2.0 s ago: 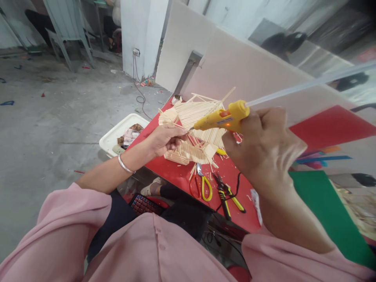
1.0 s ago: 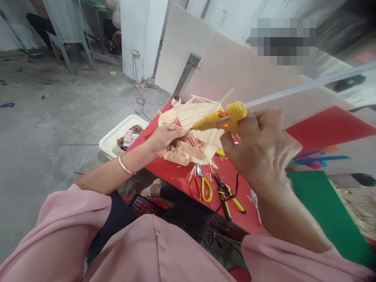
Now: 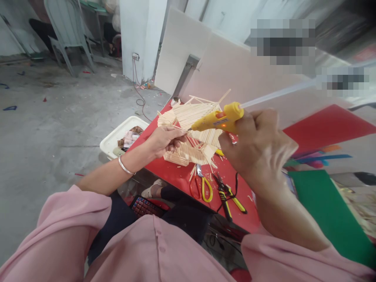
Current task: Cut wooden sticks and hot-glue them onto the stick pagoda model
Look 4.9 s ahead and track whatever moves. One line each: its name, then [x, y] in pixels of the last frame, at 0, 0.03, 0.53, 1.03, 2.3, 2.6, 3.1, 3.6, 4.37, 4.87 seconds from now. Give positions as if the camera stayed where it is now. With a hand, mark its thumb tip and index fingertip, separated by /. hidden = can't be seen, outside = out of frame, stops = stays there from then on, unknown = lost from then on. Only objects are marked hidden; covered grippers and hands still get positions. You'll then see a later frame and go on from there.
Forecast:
yellow hot glue gun: [222, 119] [222, 119] [223, 119] [219, 120] [248, 174] [240, 178] [242, 182] stops
short wooden stick piece: [187, 132] [187, 132] [186, 132] [184, 132] [214, 182] [217, 181] [210, 176] [203, 177] [191, 178] [198, 181]
left hand: [185, 131]/[184, 136] [185, 131]/[184, 136] [183, 131]/[184, 135] [182, 131]/[183, 135] [214, 186]/[215, 186] [218, 183]/[218, 182] [209, 176]/[202, 184] [181, 171]/[181, 171] [196, 181]/[187, 177] [200, 184]/[196, 181]
right hand: [227, 130]/[235, 119] [227, 130]/[235, 119] [228, 131]/[234, 119] [226, 131]/[232, 120] [256, 185]/[257, 181] [249, 185]/[245, 180] [251, 181]/[252, 173] [202, 182]/[196, 180] [194, 179]/[189, 180] [201, 183]/[196, 180]

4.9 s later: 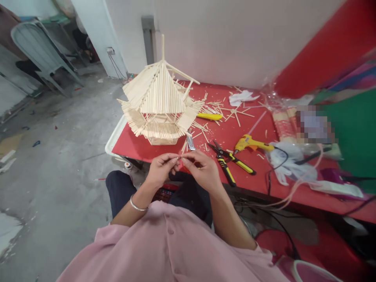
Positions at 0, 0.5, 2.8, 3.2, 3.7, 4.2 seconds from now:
wooden stick pagoda model: [161, 106] [161, 106] [171, 103] [157, 107] stops
short wooden stick piece: [180, 157] [167, 157] hidden [136, 141] stops
left hand: [181, 160]/[180, 157] [164, 154]/[166, 160] [139, 133]/[144, 133] [134, 139]/[140, 137] [139, 149]/[143, 146] [142, 147]/[144, 148]
right hand: [183, 158]/[179, 156] [168, 156]/[168, 157] [174, 148]/[179, 155] [152, 153]/[153, 150] [142, 151]/[148, 152] [147, 148]/[148, 144]

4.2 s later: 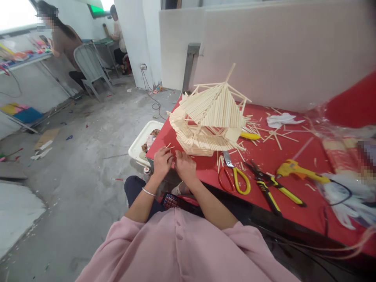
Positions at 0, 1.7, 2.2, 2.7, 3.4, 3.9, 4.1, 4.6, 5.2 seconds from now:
yellow hot glue gun: [294, 170] hidden [330, 94] [234, 92] stops
short wooden stick piece: [169, 146] [192, 131] [193, 125] [190, 118] [192, 119] [195, 117] [196, 118] [197, 118] [199, 117]
left hand: [172, 154]/[174, 155] [191, 133]/[191, 132] [191, 126]/[196, 127] [186, 121]/[188, 121] [186, 118]/[192, 120] [190, 115]/[195, 119] [190, 116]/[196, 119] [191, 116]/[197, 119] [193, 118]/[199, 118]

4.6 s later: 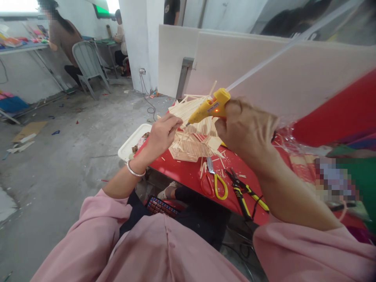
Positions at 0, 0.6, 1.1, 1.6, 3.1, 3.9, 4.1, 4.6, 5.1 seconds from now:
yellow hot glue gun: [213, 107] [213, 108] [213, 109] [211, 109] [209, 111] [209, 111] [209, 112] [207, 112] [213, 110]
left hand: [178, 123]/[182, 126] [179, 125]/[185, 126] [181, 127]/[186, 125] [179, 127]/[185, 127] [177, 130]/[182, 131] stops

